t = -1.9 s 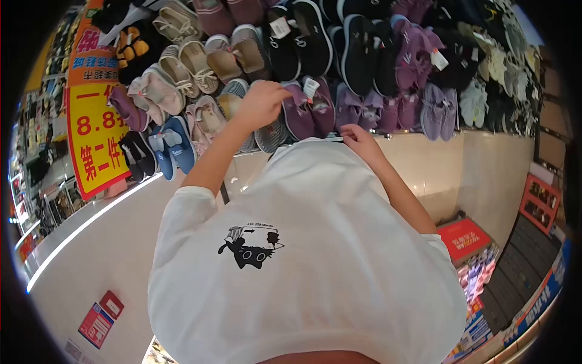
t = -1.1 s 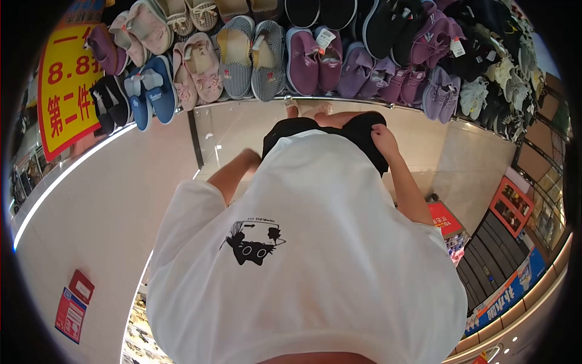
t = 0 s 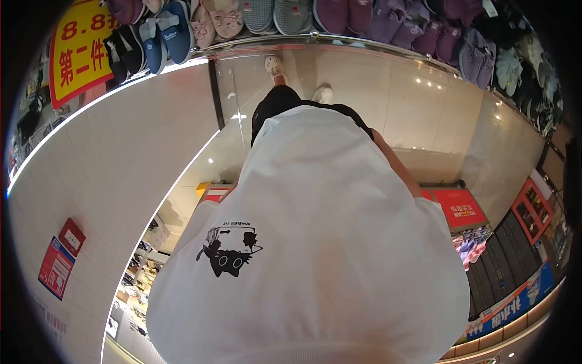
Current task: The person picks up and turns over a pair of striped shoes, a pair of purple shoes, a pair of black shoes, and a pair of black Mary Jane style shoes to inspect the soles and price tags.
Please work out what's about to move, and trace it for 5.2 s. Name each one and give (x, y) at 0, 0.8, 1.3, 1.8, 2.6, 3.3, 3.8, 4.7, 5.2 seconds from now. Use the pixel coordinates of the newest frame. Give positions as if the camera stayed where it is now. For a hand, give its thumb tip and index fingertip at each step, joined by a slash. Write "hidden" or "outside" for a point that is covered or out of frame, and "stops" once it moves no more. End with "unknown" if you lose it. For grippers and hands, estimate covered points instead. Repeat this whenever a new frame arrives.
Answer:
pair of navy-and-white striped slip-on shoes: (275, 11) (275, 11) (275, 11) outside outside outside outside outside outside
left hand: (255, 170)/(253, 168) (224, 16)/(224, 13) outside outside unknown
right hand: (364, 135)/(365, 137) (307, 53)/(311, 49) (330, 32)/(331, 28) (332, 29)/(331, 24) (357, 43)/(354, 35) (360, 36)/(363, 34) (358, 40)/(361, 37) outside outside

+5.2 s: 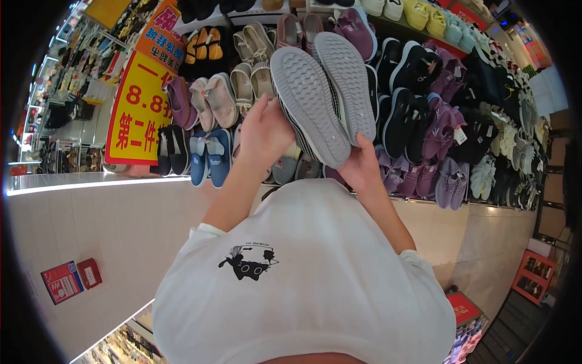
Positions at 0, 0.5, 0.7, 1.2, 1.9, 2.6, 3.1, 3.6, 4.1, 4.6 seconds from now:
pair of navy-and-white striped slip-on shoes: (325, 100) (289, 113) (284, 117) (292, 132) (295, 144) (287, 143) (272, 143) (253, 142) (217, 141) (191, 143)
left hand: (268, 94)/(295, 84) (251, 131)/(258, 112) (242, 134)/(251, 114) (257, 142)/(261, 120) (260, 141)/(266, 126) (256, 140)/(260, 126) (238, 143)/(246, 131) (223, 143)/(231, 130) (191, 138)/(201, 126) (173, 153)/(172, 143)
right hand: (360, 134)/(337, 119) (328, 173)/(321, 133) (320, 181)/(321, 131) (322, 175)/(327, 132) (322, 173)/(328, 133) (314, 164)/(316, 131) (300, 161)/(300, 129) (279, 154)/(282, 134) (240, 158)/(246, 142) (218, 158)/(222, 145)

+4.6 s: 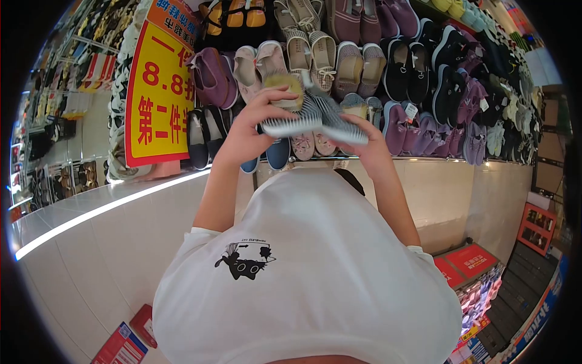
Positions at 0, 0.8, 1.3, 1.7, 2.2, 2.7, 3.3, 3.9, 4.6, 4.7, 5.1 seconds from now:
pair of navy-and-white striped slip-on shoes: (312, 114) (286, 106) (287, 104) (297, 102) (328, 120) (366, 128) (358, 125) (366, 129) (363, 120) stops
left hand: (288, 128)/(296, 112) (261, 139)/(228, 92) (255, 126)/(252, 97) (270, 131)/(250, 92) (312, 129)/(301, 102) (354, 135)/(348, 113) (348, 142)/(336, 120) (437, 120)/(460, 97) (481, 247)/(478, 242) (469, 181)/(485, 162) (265, 9)/outside
right hand: (344, 130)/(339, 116) (311, 134)/(323, 94) (312, 140)/(327, 94) (332, 135)/(338, 93) (357, 143)/(360, 119) (391, 147)/(393, 128) (388, 146)/(385, 132) (392, 127)/(386, 117) (377, 114)/(370, 105) (374, 114)/(368, 105) (363, 127)/(361, 118)

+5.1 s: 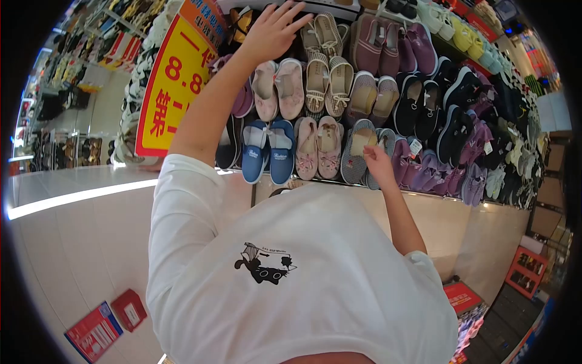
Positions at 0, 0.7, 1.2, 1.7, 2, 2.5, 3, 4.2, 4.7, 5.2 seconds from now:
left hand: (293, 30)/(310, 13) (226, 125)/(249, 111) (274, 73)/(294, 56) (224, 133)/(206, 120) (265, 137)/(277, 120) (239, 154)/(223, 138) (260, 218)/(257, 216) (216, 118)/(212, 122) (245, 159)/(241, 163) (253, 146)/(248, 149)
right hand: (367, 157)/(366, 148) (346, 175)/(346, 167) (347, 174)/(347, 165) (353, 179)/(353, 170) (350, 179)/(348, 172) (352, 182)/(350, 174) (351, 182)/(348, 176) (378, 127)/(378, 124) (369, 101)/(377, 105) (380, 98)/(384, 102)

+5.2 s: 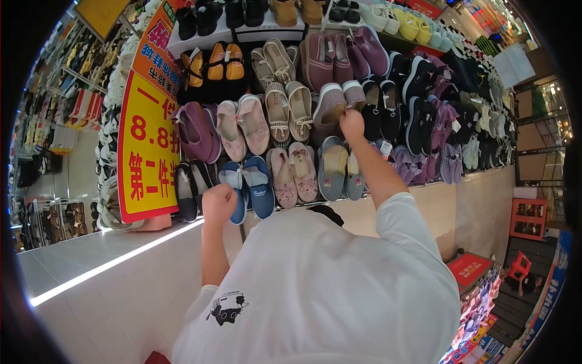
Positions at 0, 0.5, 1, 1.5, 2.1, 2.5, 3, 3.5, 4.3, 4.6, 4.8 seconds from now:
pair of maroon-and-white striped slip-on shoes: (338, 111) (329, 111) (342, 161) (361, 176) (411, 189) (432, 202) (441, 213) (437, 212) (378, 191) (356, 195) (347, 196)
left hand: (232, 192)/(228, 197) (177, 175)/(181, 186) (255, 185)/(282, 171) (315, 227)/(322, 183) (393, 233)/(379, 188) (418, 236)/(401, 196) (427, 238)/(418, 206) (424, 246)/(413, 207) (365, 243)/(352, 197) (356, 253)/(344, 207) (350, 253)/(339, 207)
right hand: (342, 113)/(346, 115) (336, 117)/(336, 115) (369, 151)/(357, 129) (384, 170)/(375, 150) (428, 177)/(421, 159) (447, 189)/(441, 174) (463, 202)/(460, 186) (453, 203)/(449, 188) (417, 180)/(402, 164) (407, 164)/(391, 150) (398, 158)/(382, 144)

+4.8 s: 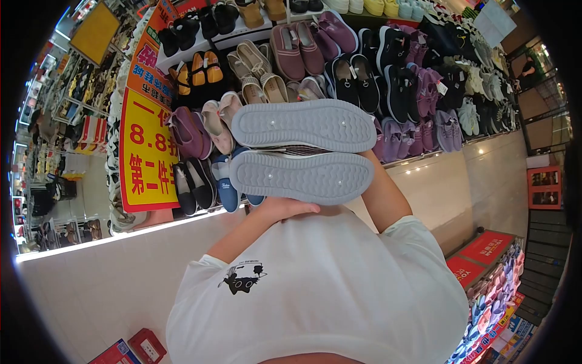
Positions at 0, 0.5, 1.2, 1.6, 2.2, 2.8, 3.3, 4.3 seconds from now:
pair of maroon-and-white striped slip-on shoes: (303, 152) (331, 129) (386, 149) (396, 158) (391, 167) (343, 171) (328, 173) (389, 188)
left hand: (318, 213)/(306, 170) (315, 163)/(299, 133) (346, 176)/(353, 143) (361, 179)/(368, 149) (356, 157)/(375, 146) (340, 164)/(366, 164) (309, 172)/(346, 165) (378, 183)/(402, 183)
right hand: (348, 107)/(330, 98) (359, 124)/(341, 119) (404, 180)/(404, 168) (434, 196)/(422, 164) (416, 232)/(431, 219) (382, 233)/(381, 230) (372, 187)/(381, 176) (428, 200)/(432, 197)

